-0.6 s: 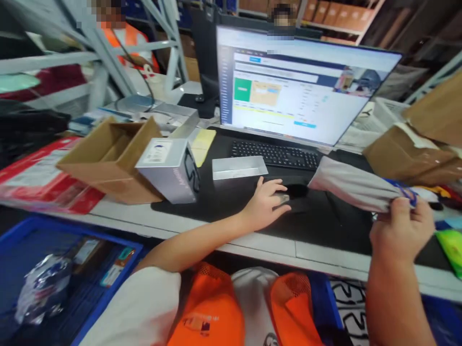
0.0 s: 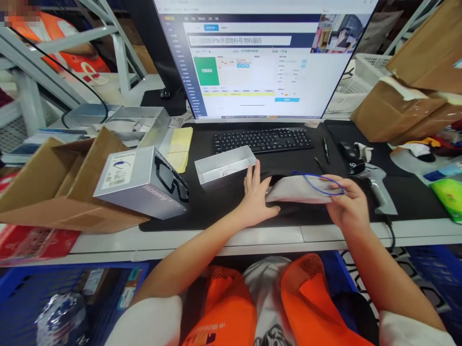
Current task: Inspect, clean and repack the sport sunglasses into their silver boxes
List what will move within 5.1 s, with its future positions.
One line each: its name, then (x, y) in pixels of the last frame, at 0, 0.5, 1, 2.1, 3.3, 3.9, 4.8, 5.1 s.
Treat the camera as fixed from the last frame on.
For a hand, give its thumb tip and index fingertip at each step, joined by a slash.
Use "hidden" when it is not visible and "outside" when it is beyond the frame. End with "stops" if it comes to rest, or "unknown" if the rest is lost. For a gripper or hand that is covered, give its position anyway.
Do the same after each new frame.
grey drawstring pouch with blue cord: (303, 188) (279, 189) (282, 187) (284, 185) (286, 193) (288, 191) (288, 191) hidden
black zip sunglasses case: (289, 200) (286, 199) (286, 195) (287, 191) (289, 194) (287, 197) (288, 194) (287, 188)
left hand: (275, 209)/(275, 181) (277, 195)/(273, 181) (275, 196)/(270, 194) (280, 202)/(272, 200) (272, 198)/(276, 200) (277, 217)/(277, 196) (273, 213)/(283, 180) (271, 204)/(279, 175)
right hand: (327, 195)/(331, 188) (297, 188)/(296, 188) (298, 187)/(293, 188) (313, 178)/(316, 187) (306, 203)/(293, 201) (301, 189)/(298, 197) (310, 189)/(303, 186) (302, 196)/(301, 169)

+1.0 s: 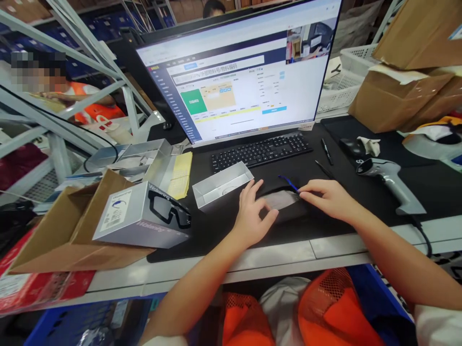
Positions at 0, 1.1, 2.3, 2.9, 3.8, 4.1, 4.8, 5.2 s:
black zip sunglasses case: (287, 209) (286, 203) (289, 207) (289, 209) (289, 207) (286, 200) (273, 202) (297, 200)
left hand: (275, 211)/(269, 209) (280, 218)/(272, 216) (271, 214)/(277, 214) (280, 234)/(277, 210) (276, 230)/(280, 193) (272, 220)/(274, 189) (271, 215)/(266, 185) (265, 205)/(271, 199)
right hand: (298, 198)/(293, 199) (313, 185)/(319, 194) (308, 216)/(293, 216) (303, 199)/(302, 208) (311, 198)/(303, 195) (305, 206)/(299, 178) (283, 218)/(268, 179) (308, 213)/(302, 173)

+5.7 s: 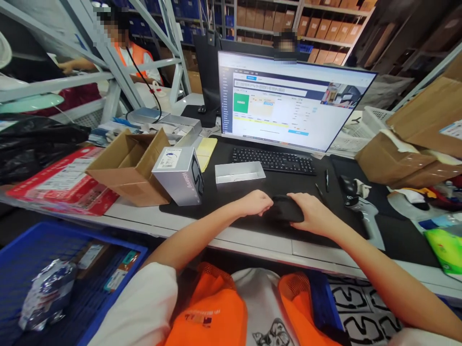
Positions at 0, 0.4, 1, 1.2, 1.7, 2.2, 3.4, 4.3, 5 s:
black zip sunglasses case: (284, 210) (284, 221) (296, 211) (301, 211) (279, 200) (274, 192) (282, 163) (272, 182) (267, 185)
silver inner box tray: (240, 174) (240, 174) (240, 174) (240, 174) (240, 174) (240, 174) (272, 189) (270, 199) (266, 201)
left hand: (272, 202)/(266, 209) (300, 207)/(297, 214) (289, 226)/(293, 192) (288, 223)/(294, 196) (277, 211)/(284, 196) (269, 204)/(270, 194) (264, 194)/(260, 196) (250, 178)/(251, 171) (250, 185)/(252, 172)
right hand: (290, 222)/(285, 197) (282, 224)/(276, 200) (302, 205)/(303, 213) (323, 202)/(324, 212) (278, 182)/(281, 191) (293, 182)/(283, 204) (306, 155)/(306, 148) (293, 179)/(287, 176) (284, 185)/(281, 179)

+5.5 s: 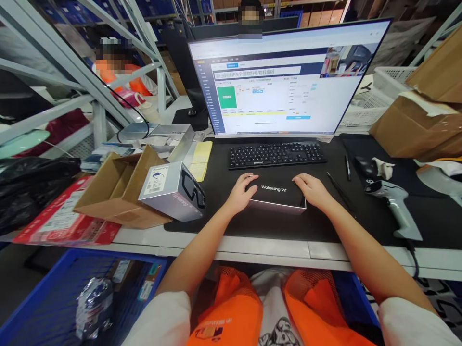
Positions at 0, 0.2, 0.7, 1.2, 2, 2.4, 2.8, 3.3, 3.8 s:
black zip sunglasses case: (276, 189) (276, 191) (278, 190) (266, 190) (312, 200) (293, 194) (284, 195) (305, 199) hidden
silver inner box tray: (276, 205) (277, 206) (278, 206) (262, 204) (293, 195) (287, 205) (281, 205) (302, 208) hidden
silver box sleeve with sunglasses picture: (173, 192) (173, 192) (173, 192) (173, 192) (255, 169) (249, 169) (242, 170) (254, 172) (284, 185)
left hand: (255, 186)/(258, 178) (255, 187)/(259, 178) (256, 187)/(258, 176) (214, 199)/(203, 187) (228, 162)/(232, 168) (220, 162)/(222, 165) (215, 161)/(213, 161) (227, 166)/(225, 167) (251, 193)/(243, 171)
right hand: (294, 180)/(291, 185) (300, 191)/(288, 182) (301, 193)/(287, 179) (270, 205)/(267, 179) (297, 212)/(324, 184) (291, 210)/(300, 182) (283, 209)/(285, 185) (335, 207)/(323, 191) (317, 190)/(304, 179)

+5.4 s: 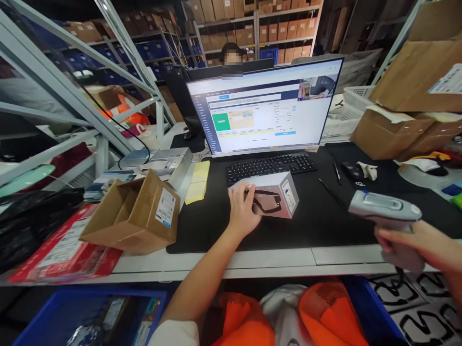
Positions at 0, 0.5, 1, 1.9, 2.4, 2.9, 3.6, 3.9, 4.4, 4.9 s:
silver box sleeve with sunglasses picture: (269, 197) (270, 199) (266, 188) (256, 202) stops
grey barcode scanner: (391, 221) (421, 205) (419, 201) stops
yellow sticker sheet: (198, 182) (198, 182) (198, 182) (198, 182) (201, 177) (199, 176) (216, 167) (229, 159) (235, 164) (234, 164)
left hand: (257, 205)/(254, 183) (266, 217)/(264, 188) (265, 210)/(242, 180) (230, 186)/(242, 180) (204, 176)/(197, 177) (197, 156)/(199, 159) unknown
right hand: (375, 231)/(383, 237) (413, 199)/(425, 206) (344, 167)/(347, 163) (345, 169)/(346, 160) unknown

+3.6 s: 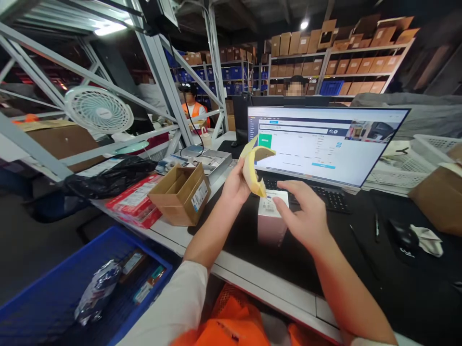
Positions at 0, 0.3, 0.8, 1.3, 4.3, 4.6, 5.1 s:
yellow sticker sheet: (248, 176) (260, 173) (263, 179) (263, 179) (229, 182) stops
right hand: (279, 197)/(278, 187) (275, 197)/(275, 191) (277, 199)/(276, 194) (278, 201)/(275, 196) (283, 219)/(278, 207) stops

